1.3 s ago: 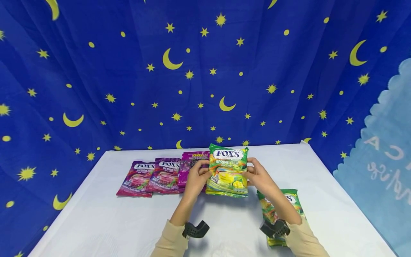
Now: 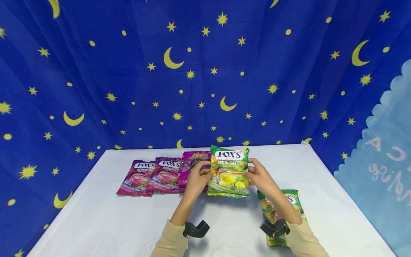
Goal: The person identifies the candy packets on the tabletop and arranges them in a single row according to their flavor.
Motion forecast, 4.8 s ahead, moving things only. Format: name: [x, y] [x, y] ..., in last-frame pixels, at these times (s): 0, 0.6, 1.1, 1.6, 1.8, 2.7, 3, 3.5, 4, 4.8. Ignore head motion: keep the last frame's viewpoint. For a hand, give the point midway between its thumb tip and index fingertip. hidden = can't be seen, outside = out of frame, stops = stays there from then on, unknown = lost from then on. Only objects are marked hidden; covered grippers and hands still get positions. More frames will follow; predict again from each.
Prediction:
green Fox's candy packet: [229, 171] [237, 169] [237, 171] [236, 173] stops
green Fox's candy packet: [283, 213] [283, 213] [283, 213] [283, 213] [283, 213] [283, 213] [283, 213] [283, 213] [286, 219] [279, 223]
left hand: [211, 168] [218, 165] [219, 167] [220, 167] [220, 167] [236, 178] [246, 198] [252, 214] [257, 213] [258, 215]
right hand: [242, 166] [245, 165] [244, 167] [242, 169] [242, 169] [244, 171] [249, 177] [282, 193] [295, 201] [292, 209]

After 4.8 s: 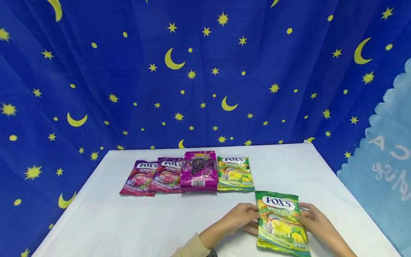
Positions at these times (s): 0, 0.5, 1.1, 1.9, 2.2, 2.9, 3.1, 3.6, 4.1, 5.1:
green Fox's candy packet: [281, 222] [272, 223] [257, 220] [241, 191] [238, 184] [233, 182] [233, 182] [238, 183] [251, 183] [266, 175]
left hand: [260, 215] [252, 216] [240, 208] [226, 179] [222, 173] [217, 170] [217, 171] [222, 174] [234, 173] [248, 172]
right hand: [294, 209] [288, 212] [271, 207] [255, 180] [252, 174] [248, 172] [248, 173] [253, 174] [264, 175] [279, 170]

